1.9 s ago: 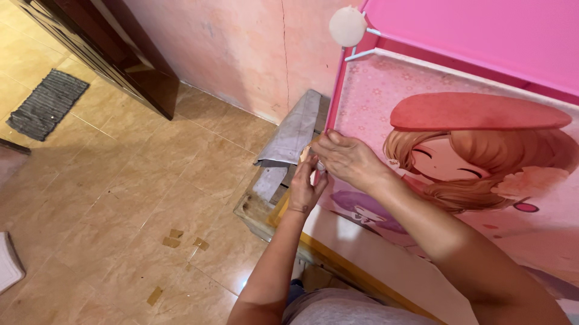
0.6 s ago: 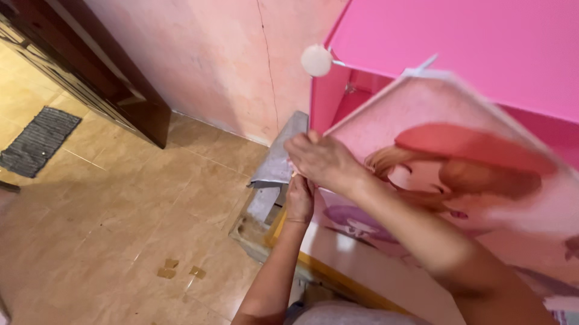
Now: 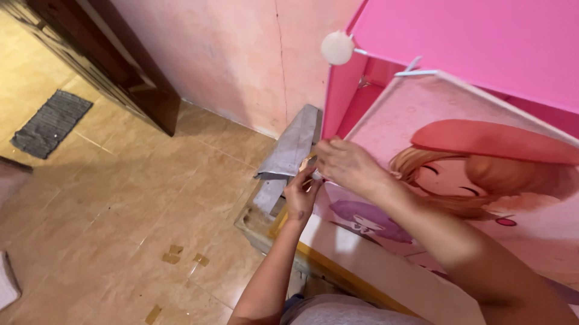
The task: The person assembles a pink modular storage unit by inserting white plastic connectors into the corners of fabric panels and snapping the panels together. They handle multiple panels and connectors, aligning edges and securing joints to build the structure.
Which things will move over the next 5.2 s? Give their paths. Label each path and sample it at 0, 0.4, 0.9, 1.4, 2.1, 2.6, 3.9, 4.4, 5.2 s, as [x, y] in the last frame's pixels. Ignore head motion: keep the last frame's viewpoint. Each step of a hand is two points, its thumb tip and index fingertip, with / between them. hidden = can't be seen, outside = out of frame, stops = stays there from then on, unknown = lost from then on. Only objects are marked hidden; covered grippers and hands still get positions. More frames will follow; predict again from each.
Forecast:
pink panel with girl in red beret: [452, 172] [445, 175] [444, 177] [435, 178] [430, 177] [435, 177] [470, 172] [466, 169] [459, 170]
left hand: [320, 180]/[313, 168] [320, 180]/[313, 169] [321, 181]/[314, 169] [320, 183]/[313, 173] [310, 138]/[314, 121] [340, 108]/[335, 103] [338, 51]/[339, 39] [338, 53]/[341, 43] [340, 54]/[344, 46]
right hand: [337, 167]/[330, 158] [334, 170]/[333, 161] [333, 170]/[332, 160] [329, 179]/[330, 173] [321, 177]/[316, 174] [319, 180]/[317, 179] [368, 100]/[366, 80] [355, 95]/[361, 81] [344, 101]/[353, 82]

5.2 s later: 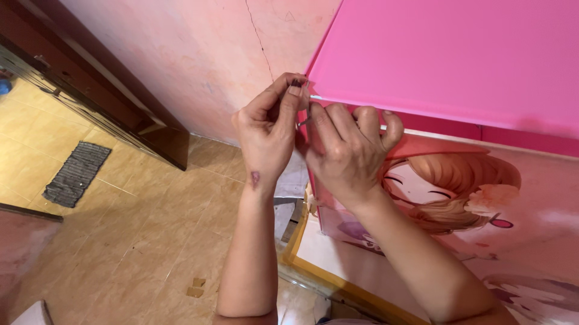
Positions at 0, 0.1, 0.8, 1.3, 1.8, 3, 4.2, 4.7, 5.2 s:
pink panel with girl in red beret: [434, 185] [434, 185] [435, 186] [432, 183] [418, 187] [388, 192] [396, 183] [404, 175] [404, 178]
left hand: [294, 85]/[299, 76] [296, 86]/[301, 76] [293, 88]/[299, 79] [295, 89]/[304, 80] [295, 91]/[304, 72] [315, 126]/[312, 112] [306, 94]/[319, 67] [306, 95]/[318, 71] [330, 116]/[310, 69]
right hand: [310, 128]/[315, 109] [317, 123]/[318, 111] [319, 117]/[317, 115] [313, 119]/[313, 107] [320, 124]/[310, 105] [327, 111]/[316, 74] [360, 122]/[370, 107] [359, 114]/[363, 105] [347, 108]/[347, 87]

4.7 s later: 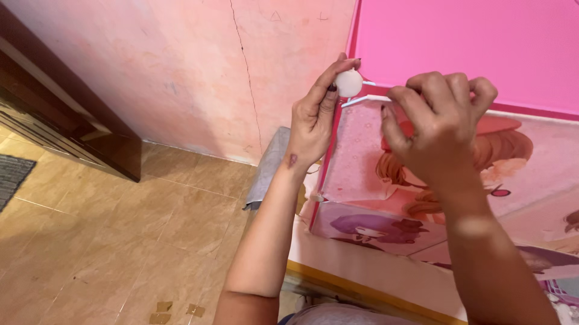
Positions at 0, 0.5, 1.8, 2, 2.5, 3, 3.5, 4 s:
left hand: [337, 88]/[349, 66] [358, 110]/[343, 63] [487, 127]/[525, 107] [490, 132]/[522, 111] [474, 201]/[507, 192] [507, 271]/[522, 268] outside [577, 310]/outside
right hand: [388, 107]/[395, 98] [377, 101]/[382, 81] [541, 203]/[563, 195] [529, 205]/[557, 198] [529, 228]/[549, 221] outside outside outside

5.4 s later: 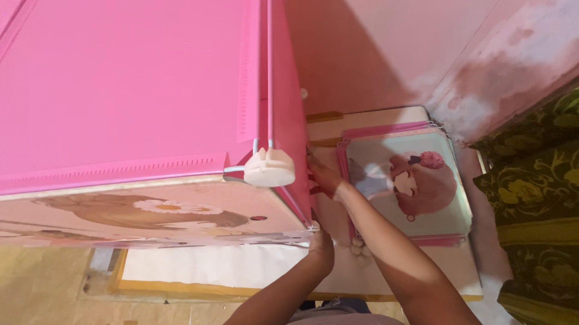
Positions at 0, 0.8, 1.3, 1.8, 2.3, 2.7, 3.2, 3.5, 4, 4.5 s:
pink modular storage unit: [154, 135] [143, 155] [142, 153] [148, 145] [163, 161] stops
light blue panel with pink-haired girl: [405, 185] [405, 185] [405, 185] [405, 185] [405, 185] [405, 185] [411, 186] [413, 184] [418, 179] [425, 176]
left hand: [321, 254]/[321, 241] [315, 246]/[315, 232] [313, 248]/[313, 237] [308, 246]/[308, 231] [328, 233]/[327, 225] [358, 215]/[357, 209] [359, 215]/[358, 218] [362, 215]/[361, 218] [364, 206]/[364, 211] [341, 194]/[336, 193]
right hand: [306, 155]/[302, 149] [293, 154]/[286, 153] [293, 156]/[291, 149] [287, 156]/[289, 147] [320, 184]/[318, 178] [368, 219]/[373, 197] [365, 232]/[370, 203] [369, 230]/[374, 201] [375, 222]/[383, 194] [374, 204]/[382, 189]

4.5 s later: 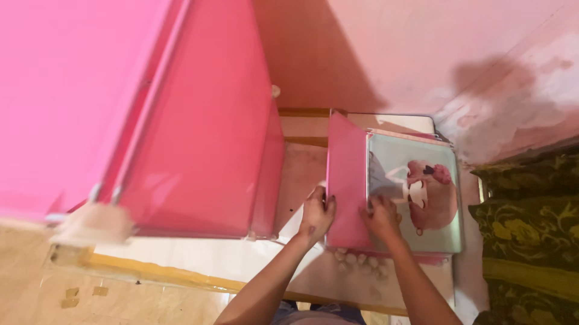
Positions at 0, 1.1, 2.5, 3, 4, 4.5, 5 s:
plain pink panel: [348, 181] [325, 162] [345, 167] [343, 140] [329, 120] [359, 127] [346, 135]
left hand: [332, 198]/[327, 196] [360, 212]/[338, 174] [320, 126]/[323, 129] [316, 134]/[320, 133] [321, 133]/[325, 122] [334, 124]/[344, 117] [317, 120]/[321, 107]
right hand: [360, 212]/[370, 198] [338, 172]/[339, 156] [362, 155]/[357, 147] [369, 133]/[368, 117] [364, 162]/[363, 156] [373, 138]/[384, 106] [361, 124]/[363, 120]

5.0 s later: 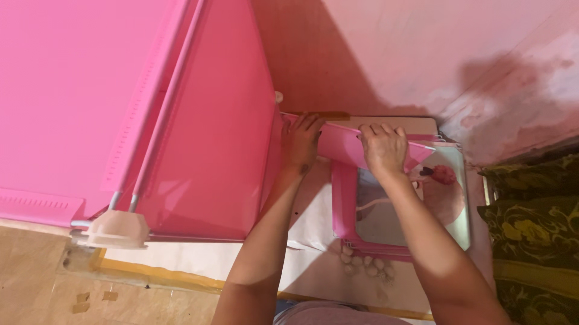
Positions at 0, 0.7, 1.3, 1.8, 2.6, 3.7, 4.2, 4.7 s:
plain pink panel: [348, 146] [356, 167] [353, 192] [353, 192] [353, 192] hidden hidden hidden
left hand: [319, 132]/[323, 119] [331, 182]/[340, 173] [294, 228]/[299, 223] [106, 260]/[91, 251] [57, 218]/[55, 213] outside outside outside
right hand: [361, 136]/[362, 133] [358, 203]/[350, 195] [302, 193]/[298, 179] [183, 283]/[175, 280] [88, 246]/[70, 233] [15, 236]/[11, 225] [45, 230]/[45, 223] [114, 222]/[113, 222]

